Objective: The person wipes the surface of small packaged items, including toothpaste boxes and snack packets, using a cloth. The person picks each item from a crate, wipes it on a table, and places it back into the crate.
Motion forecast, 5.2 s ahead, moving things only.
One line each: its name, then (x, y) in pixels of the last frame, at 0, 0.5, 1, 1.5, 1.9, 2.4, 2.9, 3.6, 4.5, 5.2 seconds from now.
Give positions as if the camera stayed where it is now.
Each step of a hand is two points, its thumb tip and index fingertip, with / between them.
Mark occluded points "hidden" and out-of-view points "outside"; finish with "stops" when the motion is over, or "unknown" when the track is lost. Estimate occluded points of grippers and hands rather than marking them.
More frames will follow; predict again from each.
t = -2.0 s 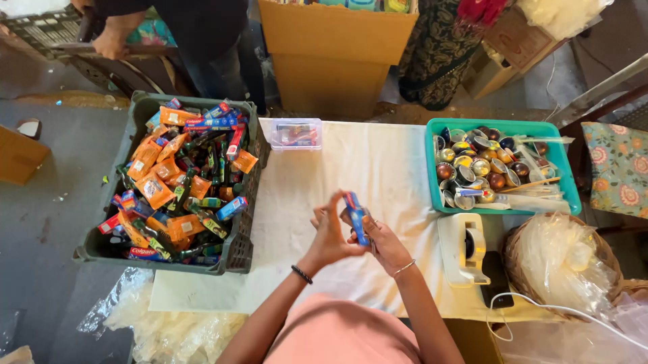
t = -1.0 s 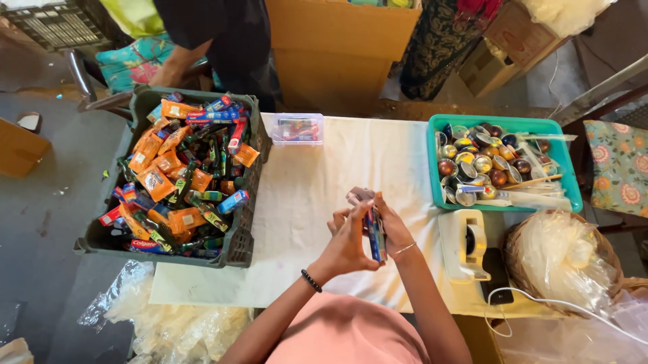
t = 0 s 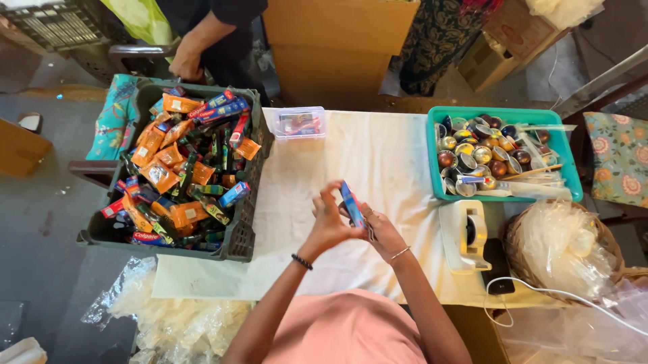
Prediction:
small red and blue toothpaste box: (351, 205) (369, 221) (345, 194) (359, 251) (328, 195) (329, 189) (333, 195) (328, 206) (334, 217) (340, 198)
small brownish-pink cloth: (367, 229) (359, 189) (383, 190) (364, 223) (391, 160) (342, 188) (353, 183) (365, 204) (360, 236) (329, 194)
left hand: (366, 231)/(338, 185) (382, 250)/(353, 197) (361, 220)/(335, 166) (354, 266)/(366, 185) (296, 194)/(325, 178) (310, 186)/(339, 188) (312, 195)/(326, 177) (315, 207)/(320, 187) (318, 210)/(344, 205) (333, 194)/(341, 191)
right hand: (365, 203)/(347, 210) (378, 177)/(353, 176) (387, 204)/(385, 183) (365, 236)/(359, 231) (410, 164)/(394, 151) (330, 201)/(328, 176) (369, 176)/(345, 171) (380, 177)/(358, 173) (407, 184)/(376, 222) (330, 202)/(333, 186)

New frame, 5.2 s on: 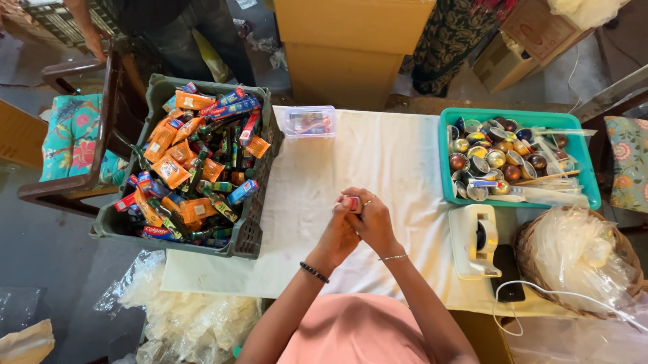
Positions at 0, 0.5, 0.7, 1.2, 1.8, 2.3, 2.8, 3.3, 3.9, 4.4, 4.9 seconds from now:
small red and blue toothpaste box: (352, 204) (370, 199) (373, 198) (388, 195) hidden hidden (405, 198) (420, 216) (376, 190) (323, 153) (329, 148)
small brownish-pink cloth: (342, 200) (360, 190) (364, 190) (375, 192) (370, 202) (374, 189) (392, 191) (405, 196) (345, 182) hidden hidden
left hand: (346, 200)/(354, 197) (364, 197)/(351, 185) (363, 194)/(353, 186) (394, 196)/(366, 186) (364, 196)/(368, 203) (388, 195)/(355, 188) (415, 201)/(377, 183) (432, 226)/(386, 186) (399, 198)/(381, 182) (300, 137)/(321, 142) (338, 164)/(348, 167)
right hand: (343, 208)/(347, 192) (359, 192)/(365, 188) (361, 193)/(368, 190) (375, 196)/(380, 193) (363, 199)/(367, 204) (379, 184)/(386, 190) (391, 185)/(403, 186) (400, 194)/(432, 183) (354, 191)/(349, 180) (322, 186)/(335, 150) (333, 193)/(337, 204)

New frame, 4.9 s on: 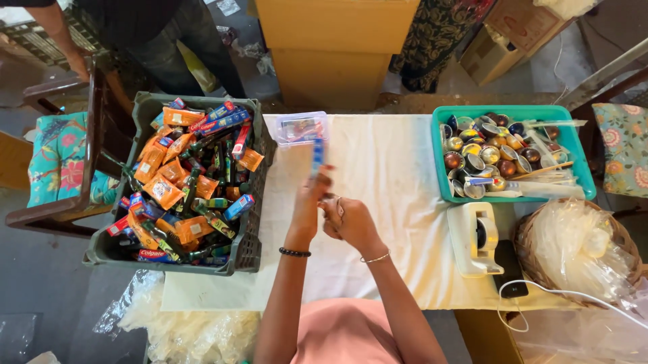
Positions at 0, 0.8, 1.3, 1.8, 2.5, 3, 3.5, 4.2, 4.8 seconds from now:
small red and blue toothpaste box: (318, 158) (342, 247) (350, 216) (355, 220) (354, 216) (355, 221) (359, 223) (360, 221) (358, 218)
small brownish-pink cloth: hidden (346, 223) (384, 223) (364, 225) (337, 228) (371, 216) (375, 215) (342, 234) (354, 246)
left hand: (328, 173)/(339, 175) (342, 248)/(338, 249) (348, 230)/(338, 202) (345, 255)/(341, 227) (327, 249)/(340, 230) (323, 249)/(339, 224) (324, 250)/(343, 228) (327, 249)/(336, 231) (324, 248)/(338, 230)
right hand: (325, 202)/(331, 213) (343, 219)/(338, 226) (394, 201)/(393, 212) (348, 224)/(346, 217) (340, 225)/(338, 218) (367, 217)/(368, 213) (369, 219)/(368, 212) (340, 241)/(341, 227) (346, 247)/(349, 235)

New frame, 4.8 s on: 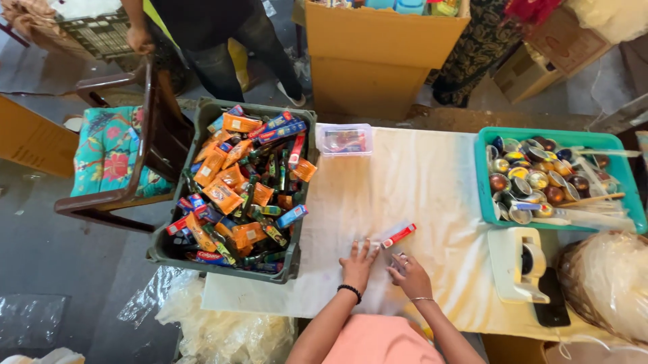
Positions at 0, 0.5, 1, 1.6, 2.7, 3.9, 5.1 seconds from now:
small red and blue toothpaste box: (399, 236) (398, 235) (399, 234) (397, 236) (398, 252) (395, 234) (400, 249)
small brownish-pink cloth: (397, 265) (397, 263) (416, 228) (392, 244) (410, 263) (389, 263) (404, 270)
right hand: (389, 265)/(392, 253) (395, 270)/(393, 257) (414, 227)/(414, 221) (393, 248)/(389, 241) (405, 266)/(404, 259) (384, 268)/(388, 248) (400, 272)/(400, 259)

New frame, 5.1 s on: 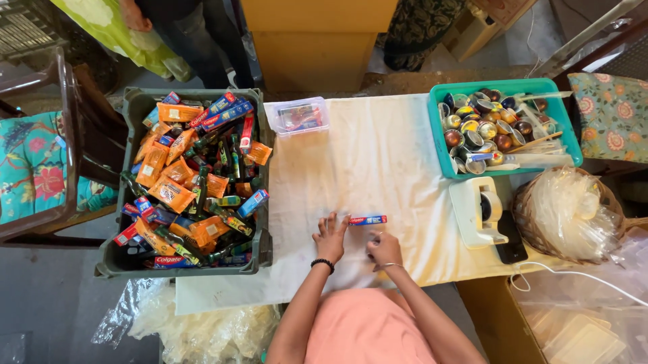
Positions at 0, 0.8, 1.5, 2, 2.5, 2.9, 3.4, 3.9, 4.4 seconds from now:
small red and blue toothpaste box: (368, 220) (365, 217) (364, 218) (364, 216) (364, 217) (364, 219) (361, 214) (353, 209) (364, 216)
small brownish-pink cloth: (374, 241) (391, 215) hidden hidden hidden (375, 241) (393, 254) (394, 252) (390, 214)
left hand: (332, 244)/(349, 217) (335, 242)/(356, 224) (339, 244)/(354, 230) (339, 244)/(354, 229) (340, 246)/(354, 233) (342, 246)/(353, 237) (345, 256)/(356, 231) (347, 244)/(353, 225) (339, 250)/(355, 233)
right hand: (370, 243)/(369, 230) (382, 210)/(383, 207) (364, 227)/(359, 221) (366, 219)/(362, 217) (360, 229)/(356, 222) (375, 239)/(371, 233) (390, 244)/(389, 242) (392, 245)/(392, 241) (394, 213)/(387, 208)

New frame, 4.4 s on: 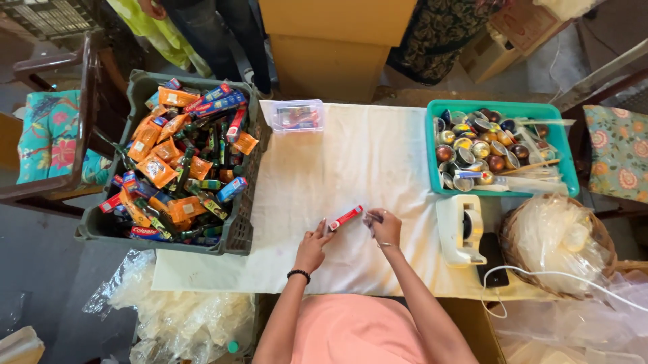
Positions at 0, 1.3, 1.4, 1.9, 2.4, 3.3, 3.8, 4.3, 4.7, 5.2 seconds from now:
small red and blue toothpaste box: (346, 217) (334, 207) (332, 208) (321, 210) (346, 212) (344, 213) (346, 213) (338, 213) stops
small brownish-pink cloth: (371, 218) (364, 236) (362, 236) (363, 234) (361, 233) (358, 208) (366, 213) (369, 214) (372, 198) (365, 185)
left hand: (317, 248)/(335, 233) (329, 239)/(330, 222) (327, 234)/(328, 217) (317, 226)/(315, 224) (333, 220)/(330, 213) (333, 215)/(331, 218) (328, 221)/(330, 217) (335, 232)/(330, 215) stops
right hand: (374, 218)/(368, 212) (363, 231)/(363, 228) (363, 232)/(362, 229) (364, 227)/(361, 228) (363, 229)/(360, 229) (356, 208)/(352, 202) (366, 212)/(366, 206) (366, 203)/(371, 197) (392, 186)/(367, 187) (378, 198)/(365, 190)

